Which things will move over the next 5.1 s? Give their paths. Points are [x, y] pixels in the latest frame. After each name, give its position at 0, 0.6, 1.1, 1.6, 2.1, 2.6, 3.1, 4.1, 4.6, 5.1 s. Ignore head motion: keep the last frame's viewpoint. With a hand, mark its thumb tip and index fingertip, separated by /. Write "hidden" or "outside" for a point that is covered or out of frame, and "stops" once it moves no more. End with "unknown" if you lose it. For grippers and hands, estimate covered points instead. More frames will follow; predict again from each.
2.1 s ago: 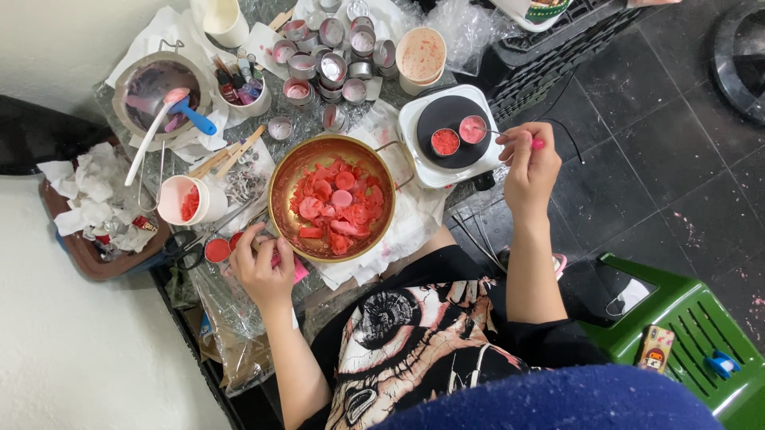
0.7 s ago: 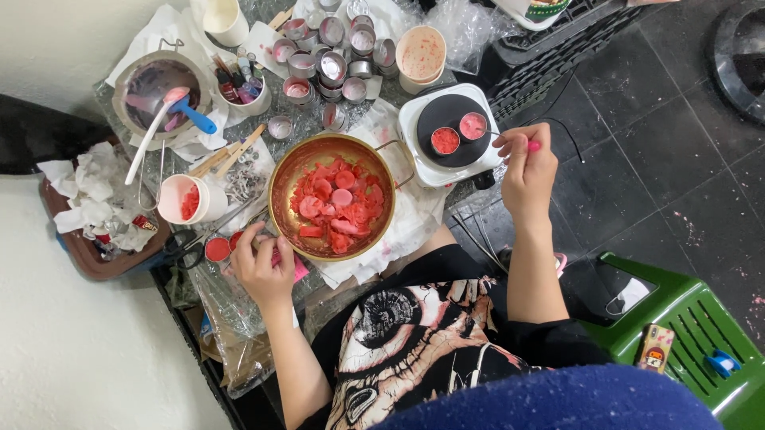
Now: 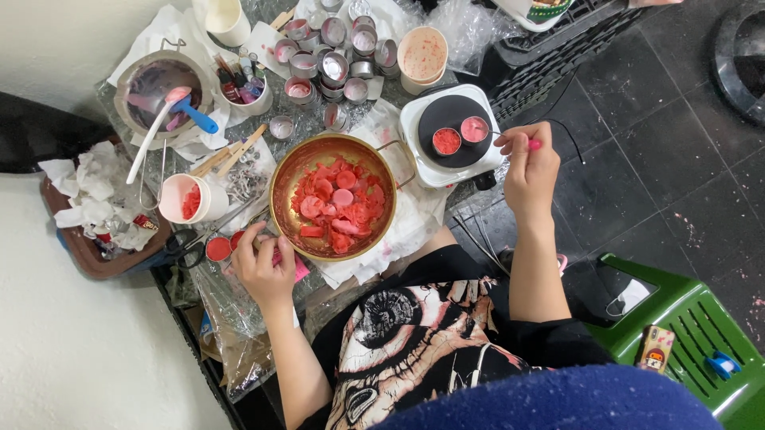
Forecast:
pink-handled metal pick: [514, 139] [517, 135] [486, 147] [480, 148] [485, 149] [508, 142] [499, 148] [506, 137] stops
right hand: [522, 129]/[512, 138] [526, 124]/[514, 135] [493, 139]/[484, 147] [487, 139]/[480, 149] [493, 144]/[482, 147] [517, 136]/[506, 140] [502, 142]/[500, 143] [516, 122]/[508, 136] [516, 116]/[509, 131] [511, 128]/[501, 134]

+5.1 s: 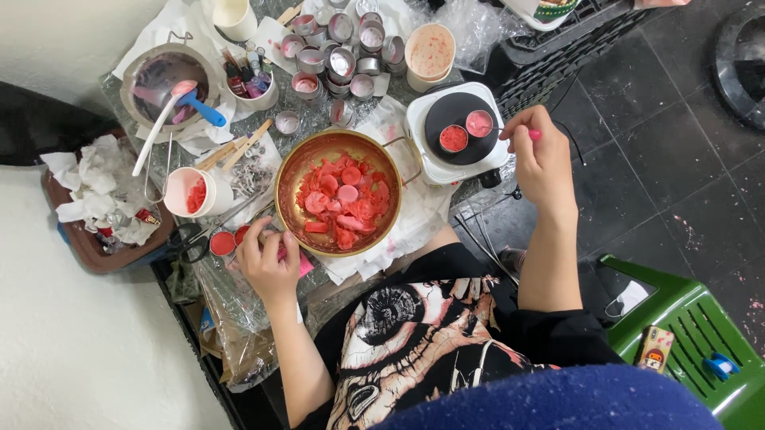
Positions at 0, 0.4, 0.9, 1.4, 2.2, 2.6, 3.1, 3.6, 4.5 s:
pink-handled metal pick: [514, 131] [490, 144] [481, 139] [498, 137] [487, 141] [495, 146] [492, 144] [499, 133] [498, 137]
right hand: [520, 124]/[510, 131] [496, 140]/[486, 143] [483, 129]/[480, 144] [507, 126]/[494, 137] [490, 134]/[485, 144] [502, 142]/[495, 141] [498, 138]/[494, 144] [510, 122]/[499, 129] [510, 127]/[503, 134]

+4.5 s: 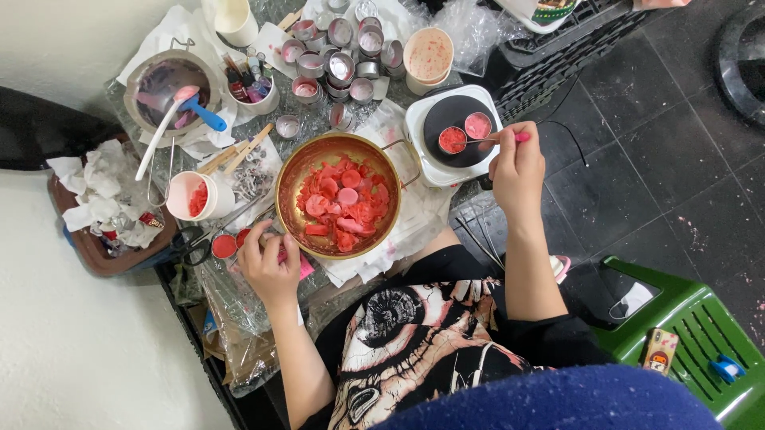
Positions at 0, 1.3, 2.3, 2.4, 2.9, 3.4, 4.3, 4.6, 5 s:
right hand: [508, 130]/[501, 137] [500, 126]/[501, 131] [497, 140]/[492, 139] [495, 138]/[491, 139] [506, 125]/[498, 129] [497, 136]/[491, 133] [498, 140]/[496, 139] [496, 141]/[493, 142] [498, 132]/[496, 135]

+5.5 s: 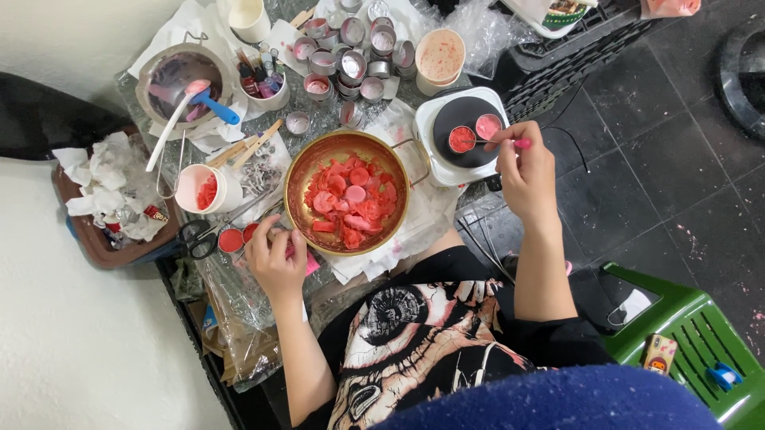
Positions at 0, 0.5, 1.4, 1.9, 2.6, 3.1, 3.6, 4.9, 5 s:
pink-handled metal pick: [498, 142] [498, 135] [497, 133] [526, 131] [524, 131] [518, 128] [529, 128] [524, 123] [524, 123]
right hand: [505, 137]/[500, 139] [505, 129]/[502, 133] [503, 129]/[498, 128] [537, 126]/[531, 128] [532, 128]/[527, 128] [527, 125]/[523, 127] [537, 123]/[531, 125] [532, 118]/[529, 120] [532, 117]/[529, 119]

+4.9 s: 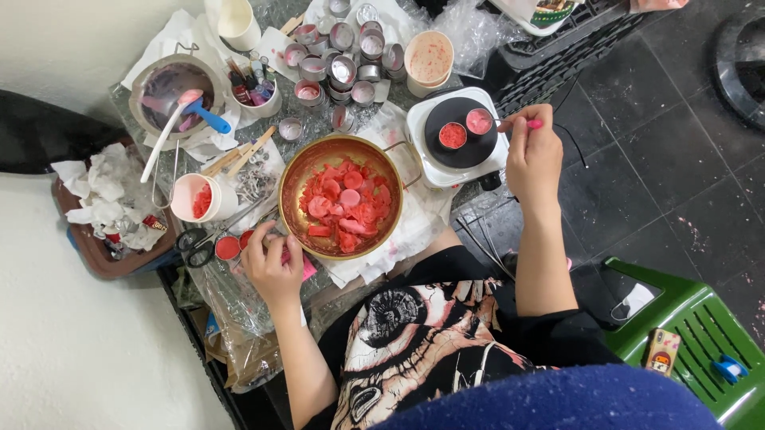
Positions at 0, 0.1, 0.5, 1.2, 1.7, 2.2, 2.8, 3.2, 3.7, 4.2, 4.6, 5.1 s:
pink-handled metal pick: [514, 122] [515, 121] [510, 122] [501, 123] [503, 128] [511, 127] [512, 128] [508, 135] [488, 138] [493, 139] [484, 146] [488, 144]
right hand: [522, 117]/[519, 118] [522, 116]/[519, 117] [517, 118]/[515, 118] [511, 118]/[509, 120] [514, 124]/[508, 124] [517, 123]/[513, 125] [519, 123]/[514, 124] [516, 128]/[509, 127] [495, 133]/[490, 135] [499, 135]/[494, 135] [491, 141]/[485, 141] [494, 138]/[486, 142]

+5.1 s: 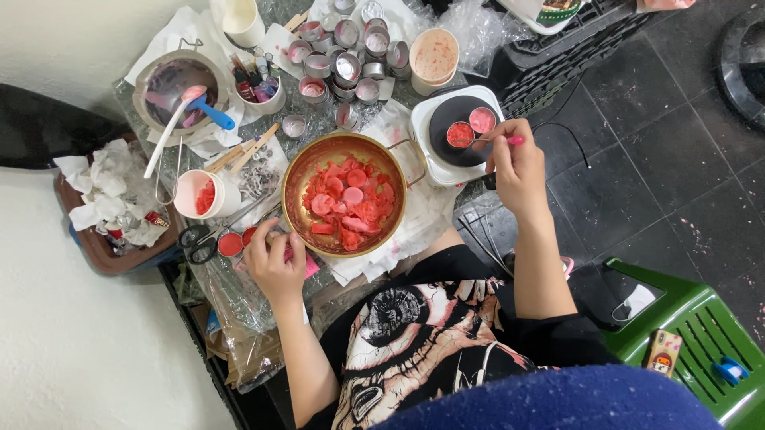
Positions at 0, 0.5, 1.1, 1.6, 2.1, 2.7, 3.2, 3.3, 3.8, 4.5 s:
right hand: [500, 134]/[493, 138] [512, 138]/[504, 137] [506, 138]/[503, 138] [499, 139]/[496, 140] [510, 134]/[503, 134] [503, 131]/[500, 134] [497, 135]/[492, 139] [497, 134]/[493, 138] [508, 131]/[500, 133] [510, 135]/[508, 133]

